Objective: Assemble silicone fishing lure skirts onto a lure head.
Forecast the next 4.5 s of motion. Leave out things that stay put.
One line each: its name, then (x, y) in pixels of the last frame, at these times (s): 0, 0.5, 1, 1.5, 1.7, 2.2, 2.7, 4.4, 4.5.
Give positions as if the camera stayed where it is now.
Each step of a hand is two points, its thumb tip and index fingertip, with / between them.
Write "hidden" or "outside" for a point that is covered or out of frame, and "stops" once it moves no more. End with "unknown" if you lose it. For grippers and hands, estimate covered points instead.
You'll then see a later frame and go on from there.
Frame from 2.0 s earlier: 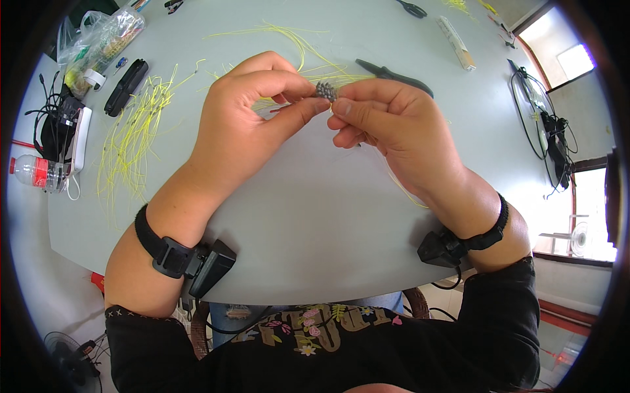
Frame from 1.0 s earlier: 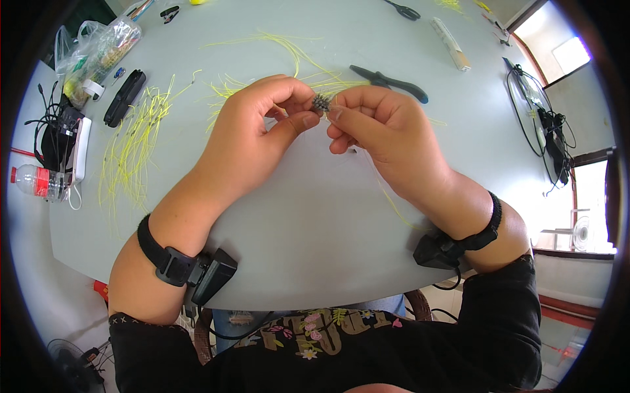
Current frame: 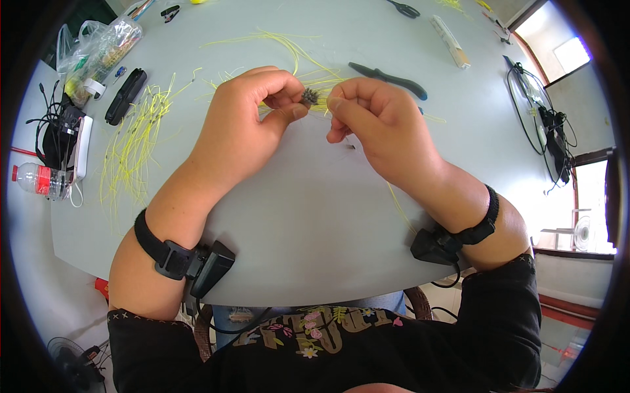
bunch of dark beads on clear lines with red tie: (309, 97) (305, 96) (309, 102) (309, 104) (307, 101) (300, 98) (265, 74) hidden hidden
thin yellow strand: (390, 189) (386, 184) (394, 188) hidden hidden hidden (338, 103) hidden hidden
left hand: (298, 109)/(294, 100) (296, 111)/(289, 103) (296, 116)/(291, 108) (294, 116)/(293, 103) (294, 114)/(292, 102) (286, 112)/(282, 102) (262, 91)/(256, 90) (304, 59)/(302, 54) (305, 59)/(303, 55)
right hand: (333, 102)/(331, 116) (333, 103)/(328, 105) (327, 115)/(326, 115) (330, 116)/(335, 118) (330, 115)/(335, 117) (332, 113)/(337, 114) (359, 82)/(355, 87) (129, 59)/(134, 71) (127, 48)/(133, 60)

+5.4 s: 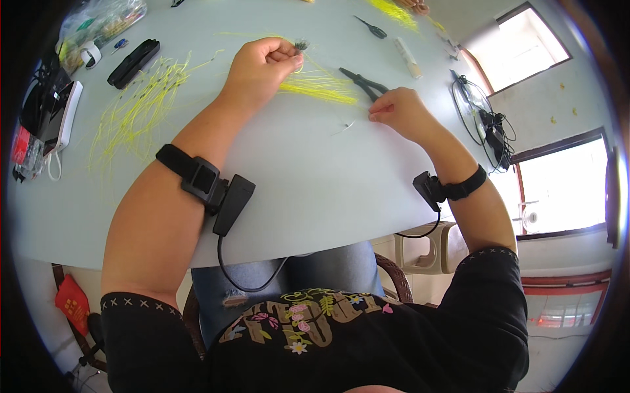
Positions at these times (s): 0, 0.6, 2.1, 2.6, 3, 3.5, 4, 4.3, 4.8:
bunch of dark beads on clear lines with red tie: (300, 46) (303, 50) (304, 54) (305, 63) (309, 68) (311, 72) stops
thin yellow strand: hidden hidden (379, 127) (347, 140) (353, 151) stops
left hand: (303, 59)/(296, 63) (305, 59)/(297, 64) (304, 63)/(302, 74) (303, 76)/(298, 84) (303, 78)/(301, 86) (310, 83)/(302, 90) stops
right hand: (375, 116)/(376, 112) (392, 88)/(393, 92) (391, 58)/(372, 48) (333, 83)/(329, 69) (335, 82)/(327, 70) (332, 84)/(325, 72) (331, 84)/(327, 74) (331, 84)/(327, 76) (324, 89)/(320, 82)

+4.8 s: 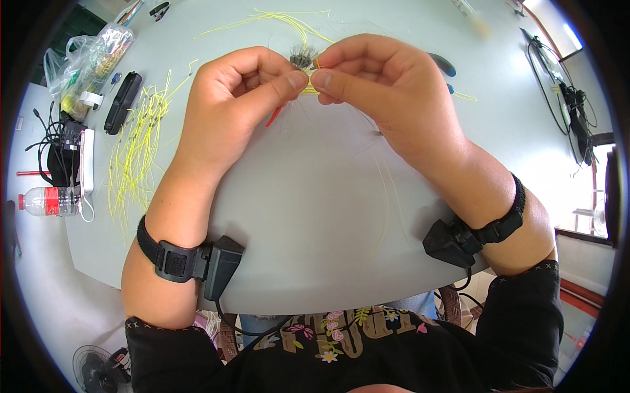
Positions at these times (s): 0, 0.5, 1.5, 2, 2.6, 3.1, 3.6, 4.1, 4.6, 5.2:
bunch of dark beads on clear lines with red tie: (301, 60) (304, 60) (305, 65) (307, 67) (299, 68) (301, 71) (300, 72) (262, 59) (263, 48) (278, 45)
thin yellow strand: (381, 172) (384, 173) (370, 161) (355, 156) (347, 150) (350, 152) (355, 153) (385, 125) (367, 111) (328, 99)
left hand: (302, 77)/(297, 87) (307, 80)/(298, 90) (307, 81)/(295, 93) (307, 86)/(296, 94) (300, 83)/(291, 85) (297, 86)/(288, 85) (291, 89)/(286, 86) (272, 73)/(261, 76) (269, 62)/(260, 70) (284, 56)/(278, 63)
right hand: (323, 81)/(321, 67) (324, 79)/(323, 75) (325, 79)/(322, 68) (326, 80)/(320, 77) (329, 84)/(321, 87) (331, 82)/(324, 87) (333, 82)/(332, 87) (364, 47)/(361, 52) (358, 42)/(348, 40) (335, 21)/(306, 43)

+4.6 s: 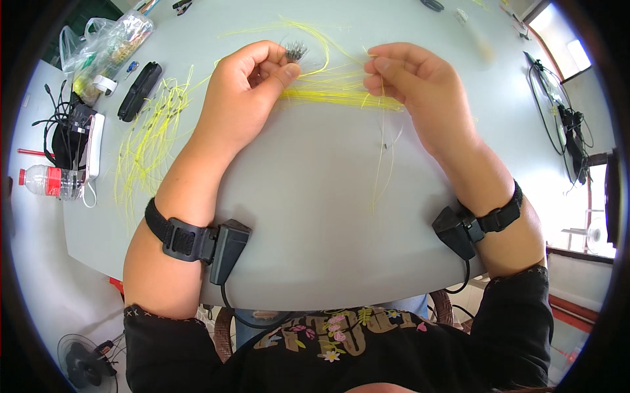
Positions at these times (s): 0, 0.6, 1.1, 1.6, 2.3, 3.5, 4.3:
bunch of dark beads on clear lines with red tie: (293, 54) (306, 52) (306, 47) (306, 41) (311, 40) (313, 41) (385, 84)
thin yellow strand: (384, 123) (372, 110) (97, 170) hidden hidden hidden hidden
left hand: (298, 68)/(288, 74) (311, 63)/(304, 70) (323, 49)/(318, 41) (312, 55)/(305, 59) (316, 52)/(307, 59) (317, 53)/(304, 64) (377, 97)/(376, 90)
right hand: (382, 59)/(372, 56) (389, 46)/(356, 58) (87, 106)/(94, 117) (377, 17)/(377, 20) (433, 101)/(432, 92) (431, 88)/(431, 85) (517, 42)/(516, 47)

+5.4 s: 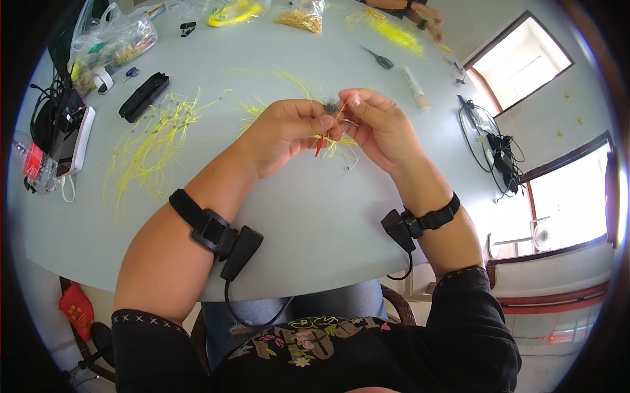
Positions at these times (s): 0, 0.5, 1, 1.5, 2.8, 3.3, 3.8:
bunch of dark beads on clear lines with red tie: (330, 108) (313, 106) (312, 110) (315, 124) (319, 129) stops
thin yellow strand: (340, 118) (353, 131) (383, 137) (366, 201) (365, 203) stops
left hand: (330, 117)/(329, 127) (313, 118)/(311, 124) (309, 118)/(306, 128) (311, 136)/(301, 140) (312, 141)/(303, 142) stops
right hand: (356, 95)/(337, 96) (371, 111)/(357, 116) (381, 117)/(381, 138) (345, 145)/(340, 159) (336, 144)/(331, 162) (338, 138)/(329, 158) (335, 140)/(323, 150)

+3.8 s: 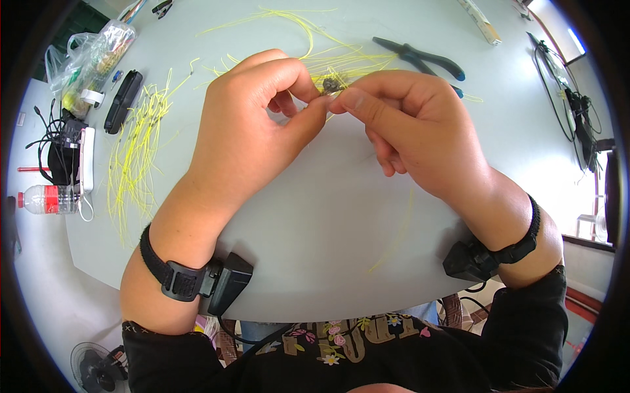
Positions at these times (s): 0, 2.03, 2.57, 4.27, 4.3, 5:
bunch of dark beads on clear lines with red tie: (331, 85) (331, 79) (336, 88) hidden hidden (334, 113)
thin yellow strand: (408, 211) (386, 194) (394, 208) (431, 211) (431, 212) (417, 196)
left hand: (322, 104)/(304, 103) (317, 87)/(319, 81) (328, 92)/(323, 89) (331, 123)/(331, 115) (330, 124)/(331, 115) (317, 112)/(316, 106)
right hand: (352, 96)/(337, 113) (382, 79)/(366, 84) (358, 105)/(349, 122) (358, 113)/(364, 109) (359, 112)/(365, 109) (366, 83)/(361, 77)

